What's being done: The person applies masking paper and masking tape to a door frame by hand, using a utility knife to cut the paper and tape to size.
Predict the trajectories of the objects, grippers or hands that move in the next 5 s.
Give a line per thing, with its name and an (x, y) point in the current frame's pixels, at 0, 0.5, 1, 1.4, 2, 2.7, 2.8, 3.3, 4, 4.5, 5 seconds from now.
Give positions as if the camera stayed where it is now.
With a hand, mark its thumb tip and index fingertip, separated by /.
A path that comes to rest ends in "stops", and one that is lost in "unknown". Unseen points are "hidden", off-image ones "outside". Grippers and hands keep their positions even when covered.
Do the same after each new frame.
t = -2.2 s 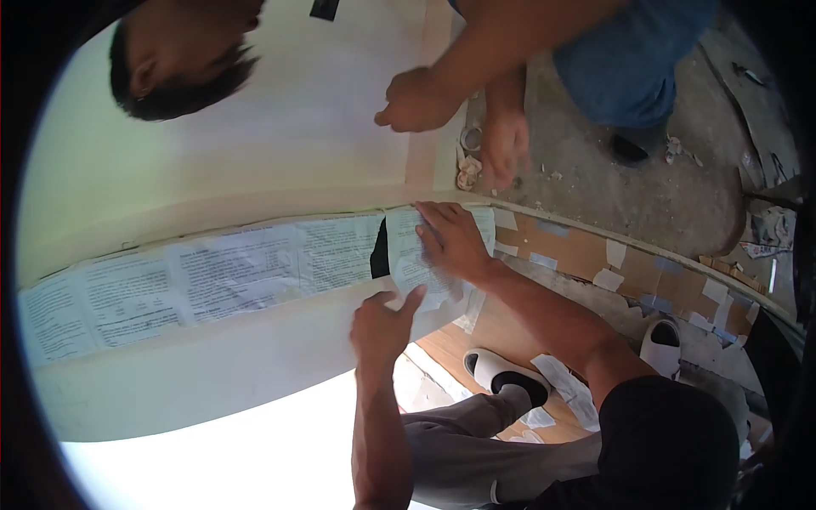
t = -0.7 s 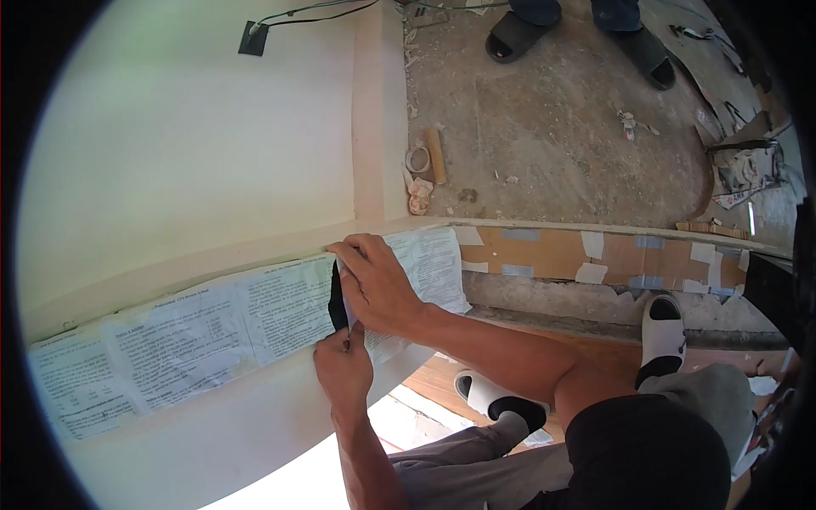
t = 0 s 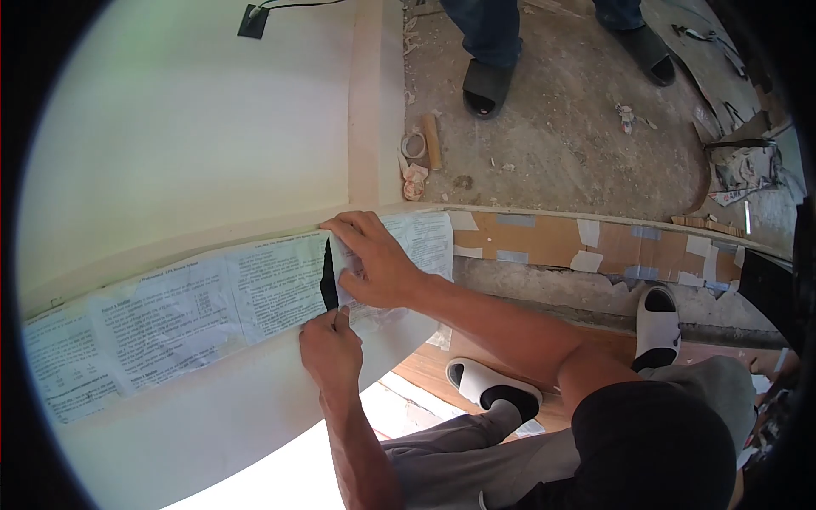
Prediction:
printed masking paper sheet: (405, 247) (387, 292) (380, 289) (383, 290) (381, 275) (382, 273) (386, 269) (384, 268) (384, 270) (385, 267) (373, 272)
left hand: (343, 311)/(346, 334) (351, 315)/(347, 331) (405, 312)/(393, 331) (369, 309)/(360, 318) (344, 307)/(345, 313) stops
right hand: (351, 268)/(328, 226) (360, 272)/(322, 227) (358, 263)/(319, 227) (361, 262)/(322, 227) (408, 206)/(403, 168) (450, 233)/(455, 205) (444, 235)/(449, 206) (446, 242)/(444, 212) (442, 247)/(441, 217) (445, 233)/(443, 205) (408, 247)/(388, 211)

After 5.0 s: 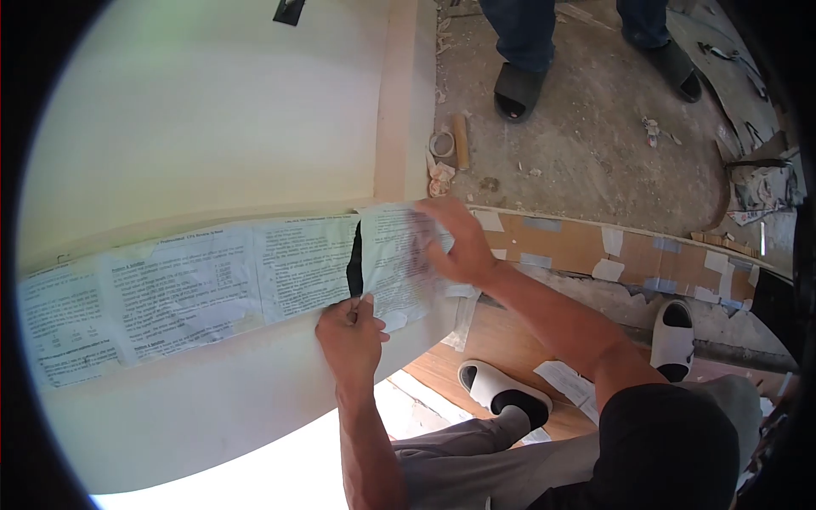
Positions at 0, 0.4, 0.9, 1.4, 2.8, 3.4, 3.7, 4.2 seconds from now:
printed masking paper sheet: (400, 261) (391, 267) (420, 266) (418, 265) (398, 283) (398, 290) stops
right hand: (438, 240)/(421, 201) (400, 255)/(379, 209) (378, 268)/(368, 208) (376, 266)/(361, 209) (385, 254)/(368, 208) (382, 254)/(371, 196) (382, 266)/(374, 207) (379, 266)/(372, 238)

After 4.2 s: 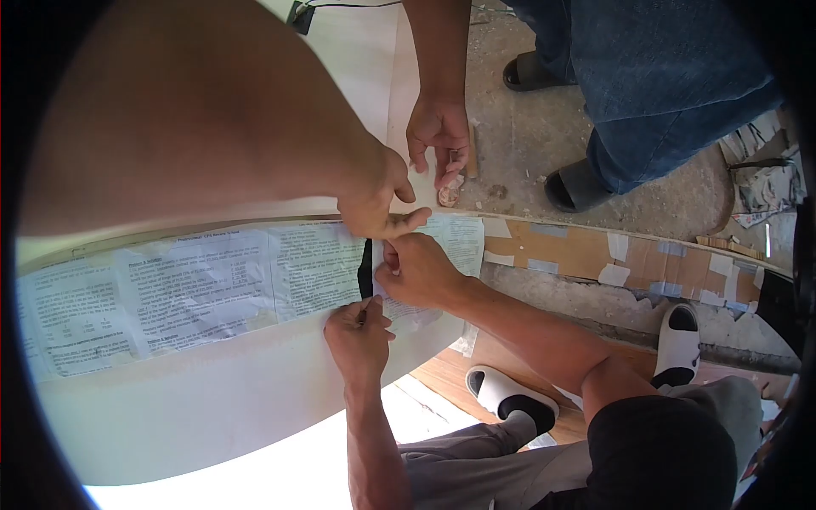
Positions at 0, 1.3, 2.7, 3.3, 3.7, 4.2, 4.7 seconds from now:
printed masking paper sheet: (411, 293) (410, 279) (403, 280) stops
right hand: (389, 270)/(382, 243) (430, 251)/(428, 213) (433, 250)/(425, 215) (427, 255)/(417, 216) stops

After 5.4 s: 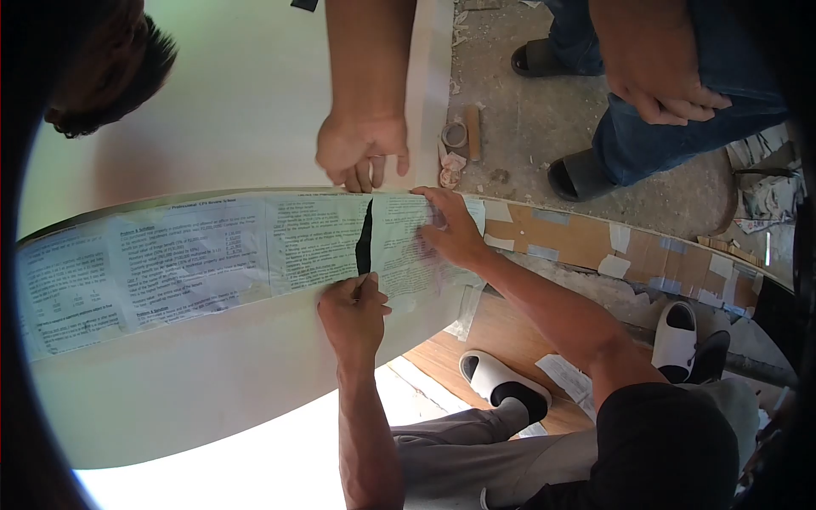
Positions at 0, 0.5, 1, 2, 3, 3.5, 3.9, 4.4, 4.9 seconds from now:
printed masking paper sheet: (405, 250) (409, 250) (408, 260) (421, 244) (441, 255) stops
right hand: (426, 232)/(418, 193) (442, 220)/(463, 172) (391, 207)/(390, 155) (514, 33)/(468, 42) (490, 65)/(497, 79) (311, 365)/(340, 373) (317, 413)/(328, 404) outside (697, 501)/(694, 499)

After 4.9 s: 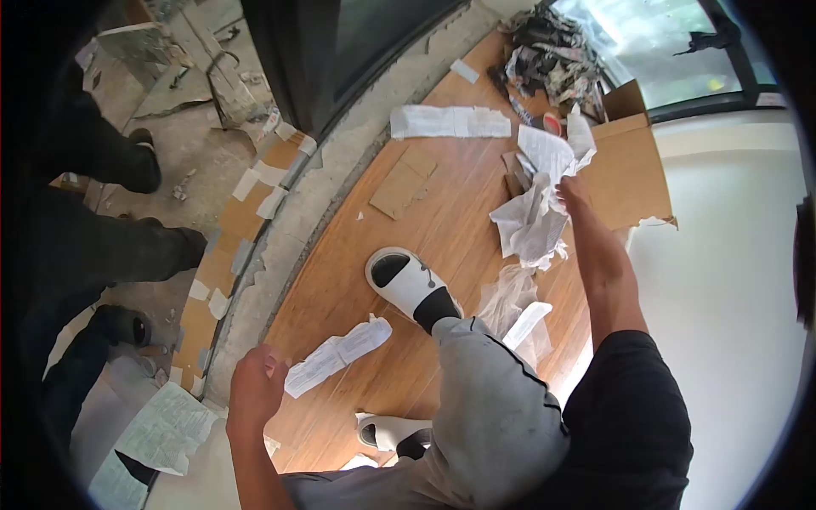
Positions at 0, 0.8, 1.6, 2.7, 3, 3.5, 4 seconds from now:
printed masking paper sheet: (166, 430) (166, 430) (152, 431) (165, 446) (159, 447) (151, 446) (157, 443)
utility knife: hidden hidden outside (187, 425) (173, 440) (167, 425) (193, 412)

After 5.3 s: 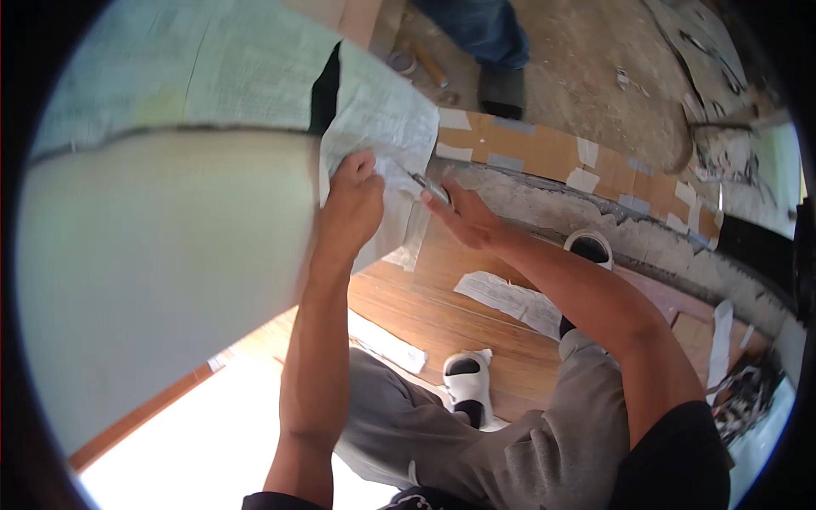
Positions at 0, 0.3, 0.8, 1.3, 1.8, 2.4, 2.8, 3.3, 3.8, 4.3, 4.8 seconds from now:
printed masking paper sheet: (380, 125) (374, 128) (366, 129) (365, 133) (367, 136) (366, 141) (366, 141) (366, 143) stops
utility knife: (431, 189) (417, 179) (413, 172) (414, 170) (413, 169) (413, 163) (415, 162) (425, 173) (422, 168) stops
left hand: (373, 172)/(368, 157) (367, 178)/(362, 161) (375, 193)/(367, 160) (373, 195)/(365, 161) (372, 194)/(361, 164) (373, 198)/(362, 164) stops
right hand: (424, 201)/(442, 206) (414, 190)/(431, 203) (412, 183)/(424, 198) (415, 180)/(428, 197) (416, 179)/(429, 196) (413, 173)/(428, 189) (415, 172)/(431, 188) (426, 182)/(440, 192) (423, 176)/(438, 186) stops

